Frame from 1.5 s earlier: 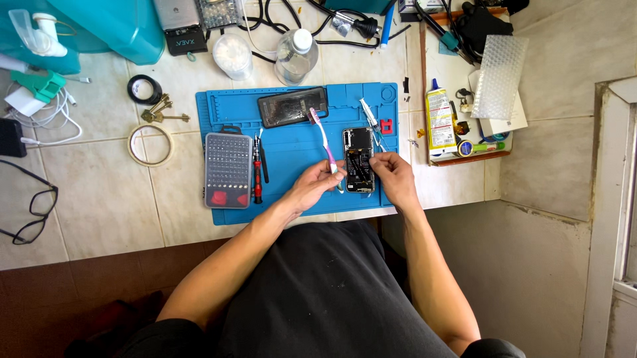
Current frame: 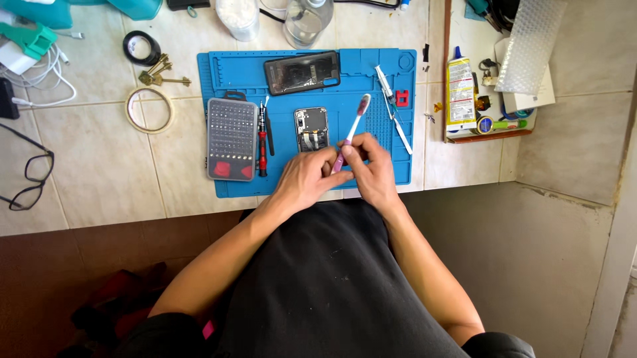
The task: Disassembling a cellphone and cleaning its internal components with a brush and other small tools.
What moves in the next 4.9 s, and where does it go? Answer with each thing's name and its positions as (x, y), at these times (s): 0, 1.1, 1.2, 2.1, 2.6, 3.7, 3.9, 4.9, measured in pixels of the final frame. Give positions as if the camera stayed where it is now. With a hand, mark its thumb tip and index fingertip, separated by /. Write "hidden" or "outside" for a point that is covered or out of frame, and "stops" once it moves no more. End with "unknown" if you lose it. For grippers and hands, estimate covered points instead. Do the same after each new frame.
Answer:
purple and white toothbrush: (349, 137) (370, 136) (372, 131) (361, 123) (367, 121) (356, 123) stops
red and black precision screwdriver: (262, 142) (262, 142) (262, 142) (262, 142) (263, 144) (348, 157) (344, 150) (348, 130)
left hand: (350, 177)/(331, 173) (277, 176)/(289, 160) (264, 167)/(276, 144) (293, 202)/(279, 171) (290, 204)/(266, 170) (307, 163)/(308, 160) (309, 159)/(309, 157) (285, 127)/(353, 141)
right hand: (346, 147)/(341, 145) (359, 141)/(376, 139) (360, 134)/(378, 134) (361, 147)/(368, 141) (360, 151)/(362, 147) (360, 157)/(360, 150) (384, 143)/(364, 142) (376, 136)/(372, 129)

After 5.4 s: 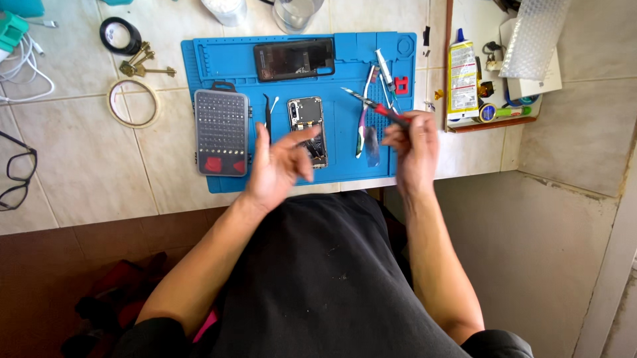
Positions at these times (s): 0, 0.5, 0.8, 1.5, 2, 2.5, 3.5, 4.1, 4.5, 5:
red and black precision screwdriver: (379, 108) (364, 108) (349, 102) (347, 95) (347, 95) (328, 99) stops
left hand: (252, 128)/(317, 131) (310, 140)/(298, 98) (310, 141)/(298, 99) (311, 140)/(287, 100) (311, 141)/(290, 100) (312, 144)/(295, 103) stops
right hand: (420, 118)/(409, 116) (369, 112)/(381, 107) (351, 97)/(363, 97) (347, 88)/(360, 89) (343, 92)/(357, 91) (320, 92)/(336, 94) (321, 92)/(337, 92) (330, 95)/(341, 90) (322, 97)/(326, 97) (326, 98)/(326, 92)

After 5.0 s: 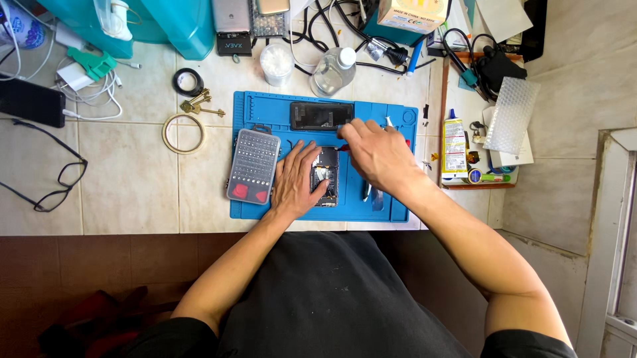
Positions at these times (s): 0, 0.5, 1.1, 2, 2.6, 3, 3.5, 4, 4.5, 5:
red and black precision screwdriver: (347, 147) (346, 147) (349, 145) (349, 145) (354, 145) (351, 145) (325, 137) (336, 137) (336, 137) (331, 142)
left hand: (328, 181)/(320, 149) (328, 181)/(321, 149) (328, 181)/(320, 149) (327, 181)/(321, 149) (328, 181)/(320, 149) (327, 181)/(320, 149) (328, 181)/(321, 149) (327, 181)/(322, 150) (314, 179)/(311, 168) (310, 176)/(310, 164)
right hand: (349, 144)/(349, 140) (349, 145)/(348, 135) (353, 149)/(351, 140) (348, 140)/(358, 135) (358, 154)/(355, 135) (352, 143)/(357, 136) (346, 151)/(356, 134) (404, 110)/(403, 106) (316, 151)/(319, 145) (323, 145)/(324, 137)

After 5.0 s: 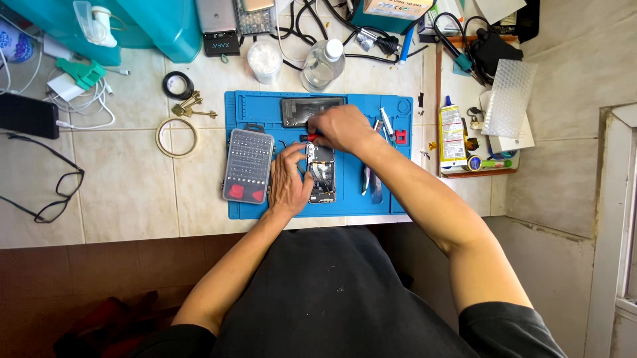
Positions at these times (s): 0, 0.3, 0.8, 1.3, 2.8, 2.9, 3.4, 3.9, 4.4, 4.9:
opened smartphone with exposed internals: (320, 172) (320, 172) (320, 172) (320, 172) (320, 172) (320, 172) (320, 172) (324, 179) (313, 181) (272, 152)
red and black precision screwdriver: (317, 136) (328, 118) (392, 126) (401, 140) (416, 146) (416, 146) (427, 116) (368, 133) (377, 133) (428, 134)
left hand: (306, 172)/(305, 161) (307, 172)/(305, 157) (313, 174)/(310, 150) (312, 175)/(311, 150) (314, 175)/(313, 148) (314, 174)/(313, 148) (313, 175)/(299, 147) (312, 196)/(304, 178) (305, 187)/(305, 181) (265, 168)/(267, 162)
right hand: (317, 140)/(318, 132) (330, 128)/(332, 117) (411, 126)/(410, 127) (421, 149)/(418, 156) (440, 150)/(423, 168) (441, 151)/(423, 171) (417, 155)/(396, 167) (351, 174)/(350, 189) (360, 177)/(349, 189) (400, 175)/(399, 169)

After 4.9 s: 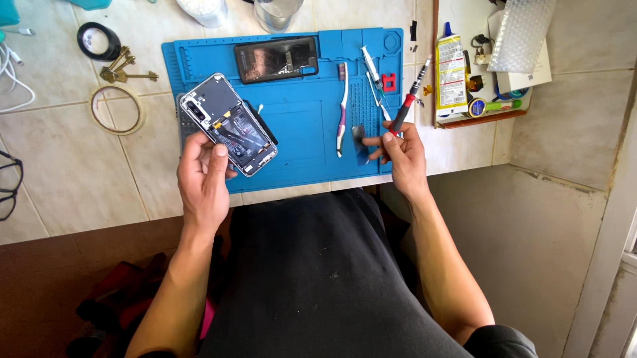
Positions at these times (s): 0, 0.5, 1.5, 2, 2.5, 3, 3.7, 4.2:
opened smartphone with exposed internals: (228, 124) (274, 132) (306, 132) (300, 131) stops
red and black precision screwdriver: (409, 100) (393, 98) (364, 132) (361, 138) (335, 138) (324, 131) (287, 137) (271, 132)
small red magnetizer block: (389, 83) (389, 83) (389, 83) (389, 83) (389, 83) (386, 82) (363, 126) (357, 126)
left hand: (221, 147)/(224, 138) (266, 146)/(266, 134) (296, 150)/(285, 125) (342, 153)/(347, 138) (337, 145)/(335, 137) (324, 139)/(321, 133) (286, 144)/(283, 139) (271, 139)/(267, 133)
right hand: (387, 134)/(386, 125) (379, 117)/(372, 130) (367, 152)/(370, 131) (375, 150)/(352, 143) (345, 147)/(341, 151) (394, 94)/(396, 70) (363, 133)/(369, 122) (355, 134)/(364, 124)

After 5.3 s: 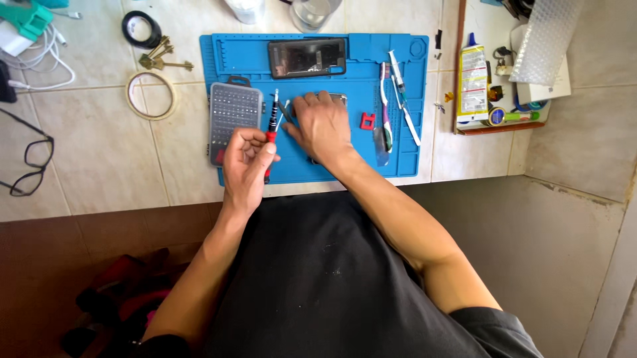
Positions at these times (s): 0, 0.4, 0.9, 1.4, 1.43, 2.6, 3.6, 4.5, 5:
red and black precision screwdriver: (272, 136) (289, 134) (313, 131) (302, 130) (301, 131) (296, 125) stops
black curved tweezers: (290, 114) (303, 120) (391, 129) (390, 76) (389, 76) hidden hidden hidden hidden
white cotton swab: (283, 113) (288, 122) (383, 118) (390, 72) (388, 70) (357, 74) (380, 70) (372, 65) (369, 73)
left hand: (272, 145)/(266, 138) (290, 143)/(280, 134) (313, 138)/(307, 129) (300, 137)/(297, 131) (300, 138)/(296, 131) (295, 131)/(290, 123) stops
right hand: (290, 126)/(300, 115) (300, 123)/(309, 119) (388, 133)/(397, 113) (384, 73)/(375, 97) (386, 73)/(373, 97) (376, 73)/(368, 94) (377, 74)/(384, 82) (378, 74)/(382, 72) (378, 76)/(373, 70)

